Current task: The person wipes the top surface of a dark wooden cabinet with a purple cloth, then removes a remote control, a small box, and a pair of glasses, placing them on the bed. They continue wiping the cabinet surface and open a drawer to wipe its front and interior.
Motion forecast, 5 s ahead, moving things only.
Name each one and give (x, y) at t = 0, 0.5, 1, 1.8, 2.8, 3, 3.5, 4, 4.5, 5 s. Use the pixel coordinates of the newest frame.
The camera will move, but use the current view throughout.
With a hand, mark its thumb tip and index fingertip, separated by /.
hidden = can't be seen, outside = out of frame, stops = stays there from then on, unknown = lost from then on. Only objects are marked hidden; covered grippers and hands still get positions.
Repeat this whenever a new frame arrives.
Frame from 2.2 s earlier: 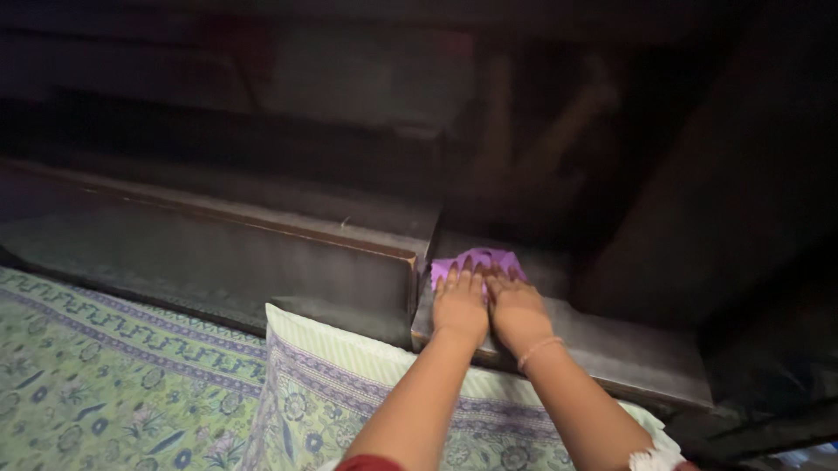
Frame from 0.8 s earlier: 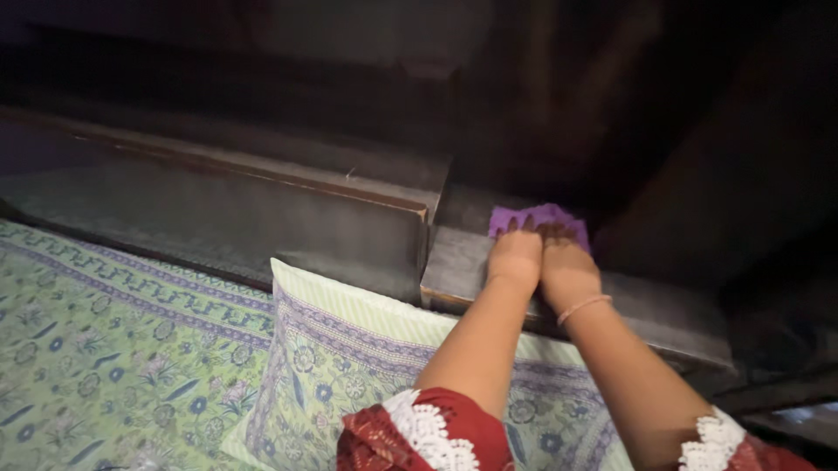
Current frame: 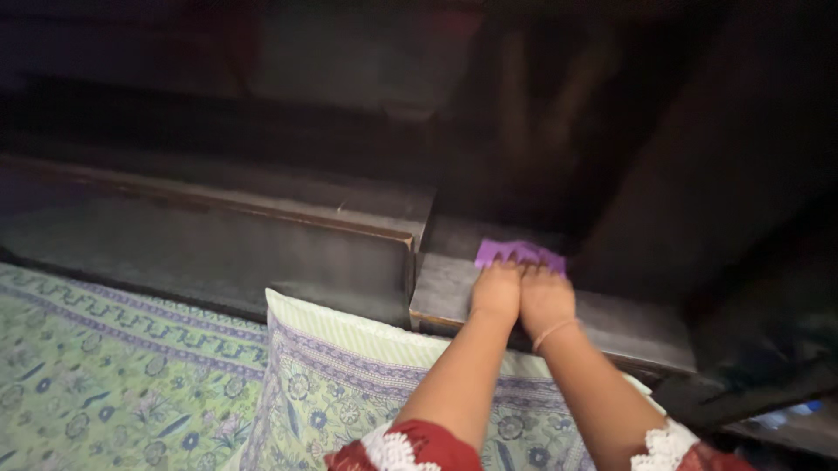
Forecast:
purple cloth: (520, 258) (518, 296) (515, 272) (480, 225) (452, 276) (450, 280) (458, 252) (459, 239) (447, 276) (448, 264)
left hand: (518, 279)/(527, 266) (511, 321)/(524, 299) (508, 296)/(519, 275) (471, 246)/(472, 253) (452, 303)/(452, 282) (451, 307)/(448, 284) (466, 274)/(465, 249) (459, 267)/(458, 263) (450, 300)/(450, 286) (453, 289)/(454, 265)
right hand: (529, 283)/(532, 272) (529, 324)/(534, 297) (521, 297)/(527, 272) (486, 234)/(485, 217) (459, 304)/(453, 285) (461, 307)/(451, 285) (463, 272)/(472, 265) (465, 261)/(463, 248) (461, 306)/(448, 281) (459, 294)/(445, 265)

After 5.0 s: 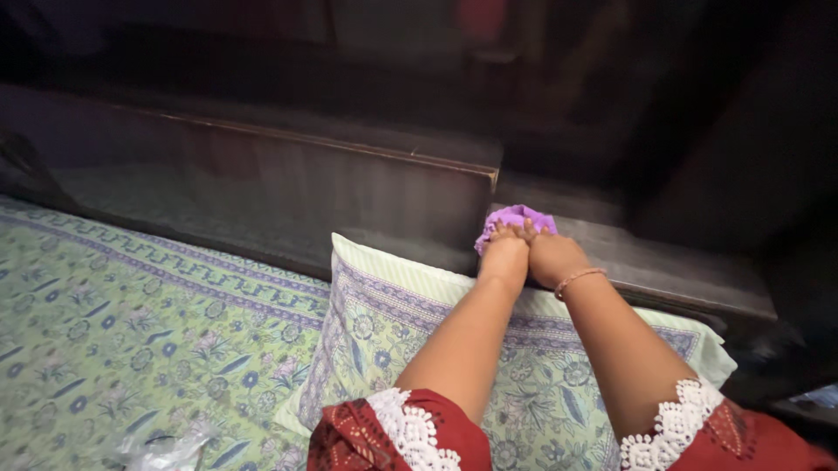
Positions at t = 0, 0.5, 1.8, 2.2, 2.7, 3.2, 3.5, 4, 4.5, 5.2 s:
purple cloth: (516, 222) (539, 191) (528, 216) (520, 236) (519, 231) (526, 216) (536, 201) (547, 174) (547, 180) (535, 227)
left hand: (517, 249)/(519, 225) (536, 219)/(531, 210) (526, 236)/(533, 224) (518, 262)/(519, 242) (522, 254)/(523, 236) (526, 242)/(525, 233) (532, 225)/(530, 214) (542, 202)/(540, 200) (537, 209)/(535, 208) (530, 257)/(530, 237)
right hand: (531, 250)/(516, 222) (551, 215)/(543, 208) (541, 241)/(531, 221) (536, 261)/(524, 240) (536, 258)/(525, 231) (535, 234)/(526, 217) (547, 217)/(542, 200) (561, 197)/(559, 196) (558, 201)/(555, 201) (549, 265)/(540, 240)

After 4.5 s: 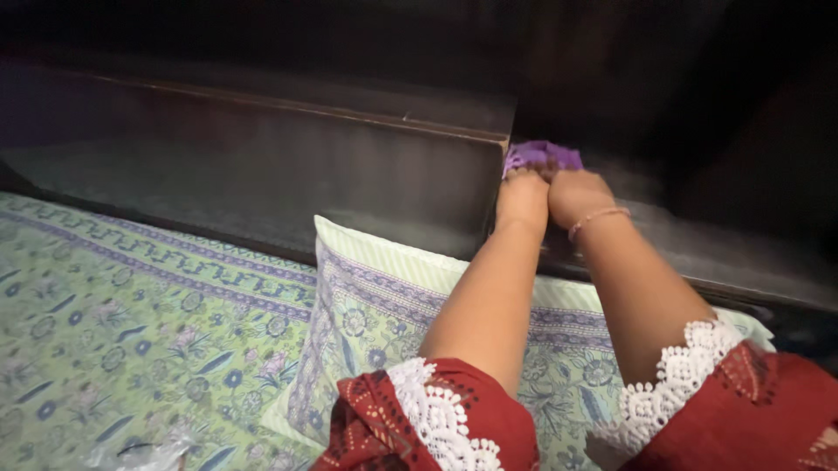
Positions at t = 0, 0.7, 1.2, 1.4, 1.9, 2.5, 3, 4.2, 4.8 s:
purple cloth: (542, 158) (530, 208) (600, 238) (633, 243) (666, 240) (668, 310) (660, 339) (684, 312) (414, 240)
green floral pillow: (517, 366) (517, 366) (517, 366) (517, 366) (517, 366) (517, 366) (503, 378) (474, 398) (118, 431)
left hand: (532, 189)/(530, 188) (525, 240)/(525, 219) (590, 269)/(592, 241) (620, 272)/(621, 265) (641, 269)/(659, 242) (487, 299)/(486, 255) (366, 295)/(306, 281) (255, 281)/(257, 291) outside
right hand: (554, 181)/(550, 181) (544, 248)/(536, 222) (618, 278)/(611, 244) (661, 280)/(643, 254) (691, 275)/(673, 248) (719, 299)/(717, 316) (660, 341)/(676, 336) (685, 319)/(700, 315) (414, 251)/(439, 256)

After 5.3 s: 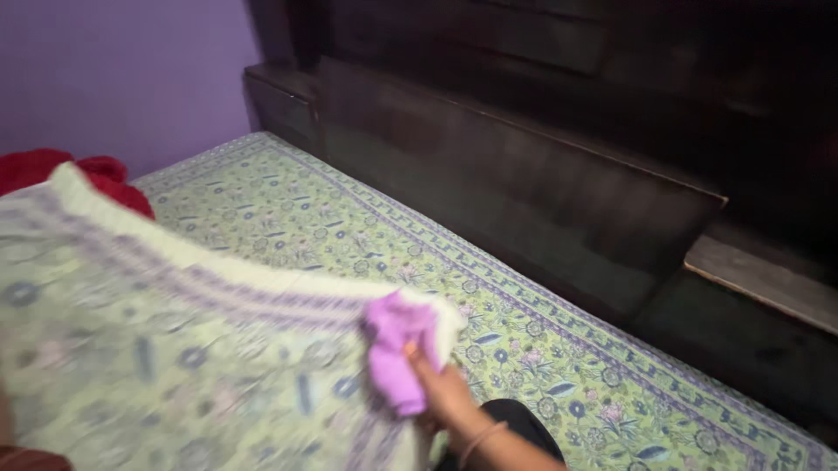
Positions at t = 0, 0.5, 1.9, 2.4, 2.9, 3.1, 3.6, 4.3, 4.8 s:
purple cloth: (399, 351) (352, 413) (805, 451) (790, 469) (771, 464) (783, 453) (775, 425) (785, 438) (784, 439)
green floral pillow: (196, 366) (159, 437) hidden hidden hidden hidden hidden hidden hidden
right hand: (415, 346)/(412, 383) (370, 415)/(380, 438) outside/(832, 470) (804, 462)/(799, 463) (791, 464)/(784, 444) (794, 447)/(785, 424) (783, 406)/(789, 401) (795, 408)/(783, 407) (795, 411)/(781, 408)

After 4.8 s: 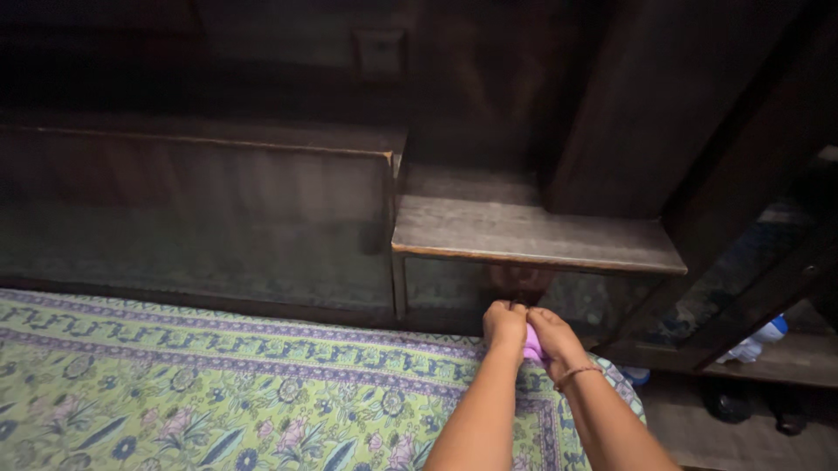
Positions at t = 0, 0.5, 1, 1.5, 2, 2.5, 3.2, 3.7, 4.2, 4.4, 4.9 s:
purple cloth: (532, 343) (528, 341) (525, 336) (533, 406) (524, 407) (517, 416) (659, 441) (463, 381) (570, 391) (567, 388) (441, 367)
brown wooden drop-down cabinet door: (526, 300) (526, 300) (526, 297) (537, 356) (531, 347) (526, 361) (521, 368) (516, 376) (511, 378) (515, 378) (514, 363)
left hand: (519, 305)/(514, 308) (511, 299)/(517, 307) (514, 307)/(523, 313) (518, 360)/(526, 366) (509, 375)/(515, 374) (500, 369)/(506, 384) (499, 394)/(503, 402) (490, 411)/(482, 405) (437, 400)/(407, 404) (407, 392)/(401, 389) (414, 382)/(413, 370)
right hand: (529, 311)/(521, 313) (543, 304)/(523, 314) (528, 302)/(526, 313) (543, 365)/(529, 360) (531, 376)/(520, 378) (521, 393)/(516, 391) (659, 439)/(703, 437) (481, 413)/(463, 388) (573, 430)/(568, 398) (554, 413)/(569, 393) (433, 405)/(429, 376)

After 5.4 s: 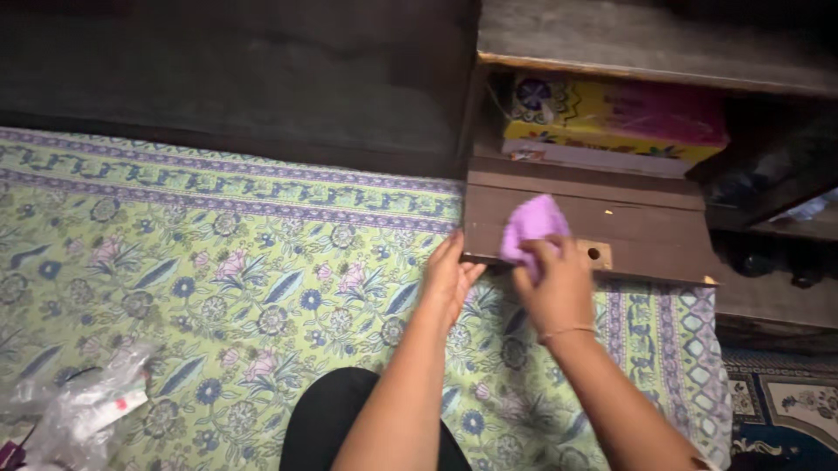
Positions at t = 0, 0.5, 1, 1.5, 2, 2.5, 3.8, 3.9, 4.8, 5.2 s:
purple cloth: (534, 230) (533, 225) (465, 197) (463, 193) (526, 168) (489, 170) (539, 174) (581, 180) (665, 210) (524, 195)
brown wooden drop-down cabinet door: (589, 229) (583, 222) (584, 229) (572, 224) (571, 228) (575, 230) (580, 236) (579, 233) (575, 229) (582, 233)
left hand: (456, 232)/(468, 227) (462, 229)/(470, 222) (435, 215)/(473, 212) (427, 210)/(465, 207) (422, 212)/(462, 207) (425, 215)/(462, 209) (424, 216)/(463, 213) (424, 215)/(463, 212) (434, 213)/(464, 208) (434, 215)/(466, 211)
right hand: (521, 269)/(522, 246) (525, 255)/(524, 228) (471, 231)/(461, 207) (472, 221)/(457, 202) (542, 188)/(528, 170) (501, 184)/(489, 167) (561, 199)/(543, 181) (600, 198)/(587, 181) (666, 232)/(654, 212) (549, 236)/(527, 208)

